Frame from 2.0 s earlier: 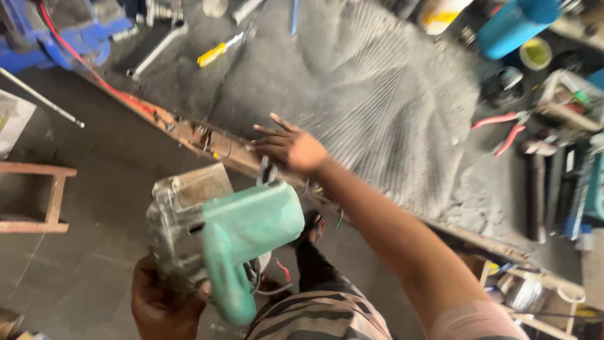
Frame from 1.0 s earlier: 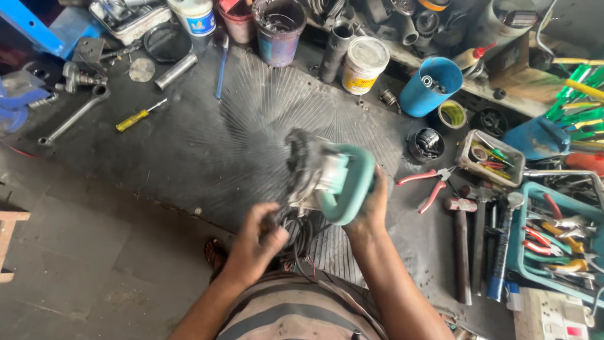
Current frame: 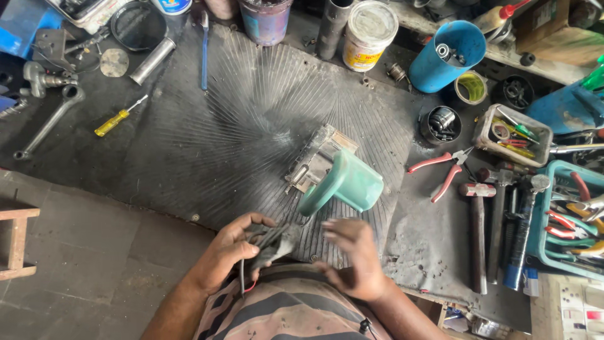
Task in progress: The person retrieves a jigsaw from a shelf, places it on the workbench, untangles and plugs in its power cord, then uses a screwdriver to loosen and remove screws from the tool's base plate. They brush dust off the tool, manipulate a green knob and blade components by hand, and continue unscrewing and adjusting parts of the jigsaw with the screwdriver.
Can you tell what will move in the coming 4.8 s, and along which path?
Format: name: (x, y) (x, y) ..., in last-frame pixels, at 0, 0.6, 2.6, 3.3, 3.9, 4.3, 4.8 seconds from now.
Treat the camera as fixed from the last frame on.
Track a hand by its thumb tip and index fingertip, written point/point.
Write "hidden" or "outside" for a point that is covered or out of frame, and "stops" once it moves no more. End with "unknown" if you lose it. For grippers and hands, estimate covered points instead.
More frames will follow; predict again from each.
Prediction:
green electric saw: (336, 175) (336, 175) (336, 175) (336, 175) (339, 176) (380, 204) (361, 225)
grey power cord: (264, 247) (262, 234) (274, 242) (274, 242) (277, 248) (360, 282) (377, 296)
black cloth strip: (277, 242) (396, 246) hidden hidden hidden hidden hidden
left hand: (255, 248)/(273, 226) (250, 239)/(256, 223) unknown
right hand: (319, 259)/(330, 235) (458, 236)/(467, 226) (321, 253)/(330, 241) (304, 296)/(311, 288) (333, 173)/(333, 166) (422, 213)/(408, 216) (411, 225)/(392, 229)

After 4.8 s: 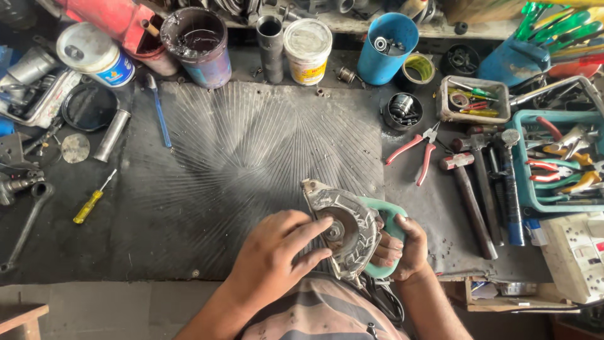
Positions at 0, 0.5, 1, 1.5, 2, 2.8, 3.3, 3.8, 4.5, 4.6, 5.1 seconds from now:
green electric saw: (354, 231) (338, 235) (324, 191) (314, 232) (318, 232) (322, 201) (326, 178) (309, 233) (313, 225) stops
grey power cord: (387, 300) (382, 300) (383, 267) (384, 239) (390, 237) (395, 240) (368, 259) (387, 252) (381, 249) (392, 255) (397, 264)
left hand: (322, 255)/(323, 227) (322, 248)/(314, 230) (242, 238)/(238, 223) (270, 233)/(260, 210) (342, 247)/(332, 203) (280, 221)/(265, 190) (278, 253)/(277, 233) (307, 257)/(293, 206) (303, 291)/(310, 280) (320, 290)/(327, 275) (377, 256)/(372, 246)
right hand: (401, 216)/(384, 226) (389, 221)/(366, 232) (323, 243)/(321, 228) (327, 268)/(324, 253) (326, 272)/(333, 267) (318, 258)/(328, 243) (335, 215)/(336, 207) (319, 264)/(321, 255) (395, 264)/(402, 254) (407, 268)/(404, 254) (429, 270)/(405, 261)

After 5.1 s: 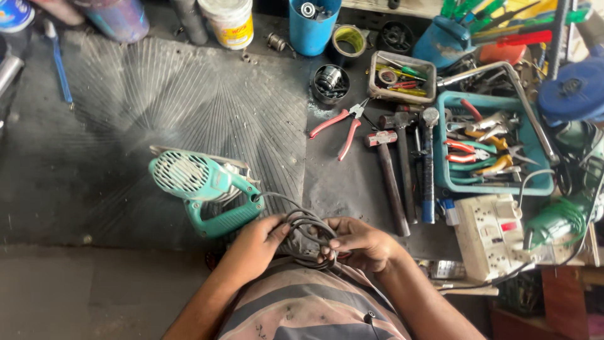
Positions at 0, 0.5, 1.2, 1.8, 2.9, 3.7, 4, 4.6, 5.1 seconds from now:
grey power cord: (306, 236) (307, 225) (317, 244) (317, 244) (307, 246) (311, 262) (325, 259) (325, 244) (316, 249)
left hand: (289, 229)/(289, 220) (197, 316)/(203, 301) (293, 254)/(299, 251) (309, 251)/(306, 245) (300, 246)/(288, 222) (303, 237)/(312, 217) (305, 237)/(309, 209) (324, 256)/(324, 229) (301, 270)/(310, 241)
right hand: (333, 242)/(316, 234) (314, 209)/(310, 214) (339, 227)/(328, 255) (306, 248)/(302, 236) (330, 236)/(336, 249) (370, 260)/(365, 250) (381, 249)/(386, 254) (336, 250)/(356, 260) (347, 249)/(347, 241)

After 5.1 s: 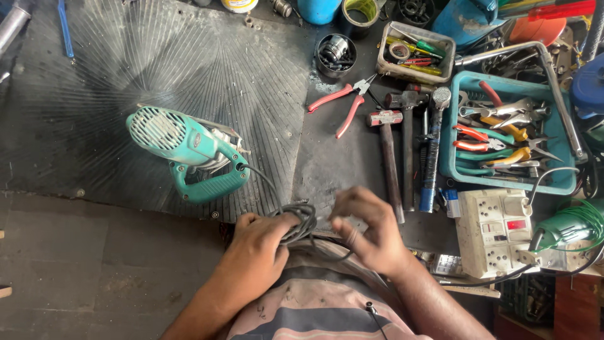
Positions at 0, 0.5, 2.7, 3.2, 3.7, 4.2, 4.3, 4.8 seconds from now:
grey power cord: (300, 225) (301, 244) (379, 134) (308, 186) (302, 185) (309, 187) (307, 188) (316, 173)
left hand: (283, 245)/(295, 217) (277, 242)/(283, 227) (307, 80)/(321, 60) (373, 258)/(386, 228) (364, 227)/(360, 226) (360, 244)/(371, 239) (365, 251)/(366, 246) (359, 250)/(342, 188)
right hand: (329, 227)/(330, 220) (291, 224)/(300, 226) outside (377, 258)/(387, 237) (376, 247)/(367, 252) (376, 266)/(381, 256) (373, 265)/(378, 253) (526, 232)/(519, 232)

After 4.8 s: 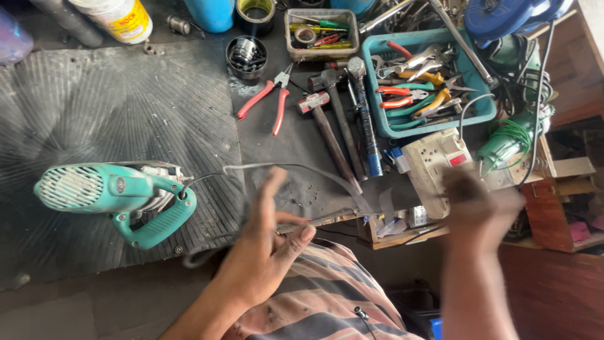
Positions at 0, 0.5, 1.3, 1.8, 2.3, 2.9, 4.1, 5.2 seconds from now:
green electric saw: (117, 198) (117, 198) (117, 198) (117, 198) (117, 198) (138, 202) (106, 195) (134, 191)
grey power cord: (260, 175) (310, 144) (272, 196) (271, 196) (270, 198) (269, 197) hidden (268, 188)
left hand: (312, 234)/(280, 181) (293, 150)/(287, 136) (137, 256)/(146, 235) (116, 250)/(112, 231) (159, 257)/(144, 237) (155, 254)/(141, 237) (179, 231)/(151, 206) (146, 248)/(131, 230)
right hand: (454, 165)/(449, 167) (559, 182)/(565, 176) (479, 210)/(484, 206) (469, 207)/(473, 203) (472, 213)/(475, 207) (460, 202)/(464, 199) unknown

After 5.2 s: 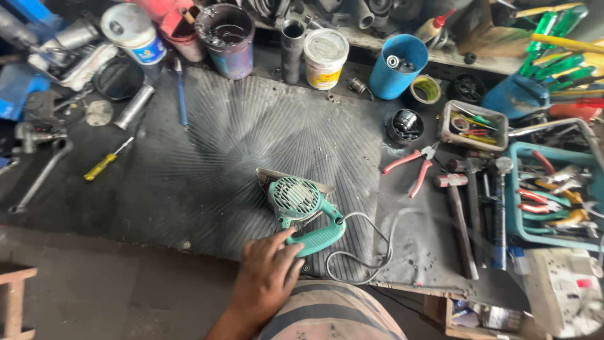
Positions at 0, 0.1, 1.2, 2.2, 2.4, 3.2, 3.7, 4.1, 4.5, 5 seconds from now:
grey power cord: (377, 241) (375, 242) (392, 250) (413, 204) (397, 226) (394, 218) stops
left hand: (300, 262)/(297, 244) (285, 263)/(285, 247) (232, 257)/(234, 248) (241, 236)/(240, 226) (253, 224)/(250, 213) (320, 195)/(317, 185) (368, 200)/(363, 139) (366, 200)/(359, 132) (372, 213)/(364, 138) (339, 202)/(327, 156)
right hand: (531, 296)/(538, 270) (478, 304)/(473, 271) (413, 267)/(431, 260) (434, 214)/(434, 225) (416, 229)/(426, 248) (391, 226)/(408, 202) (426, 216)/(420, 192) (423, 199)/(427, 186) (441, 186)/(445, 179) (574, 84)/(590, 83)

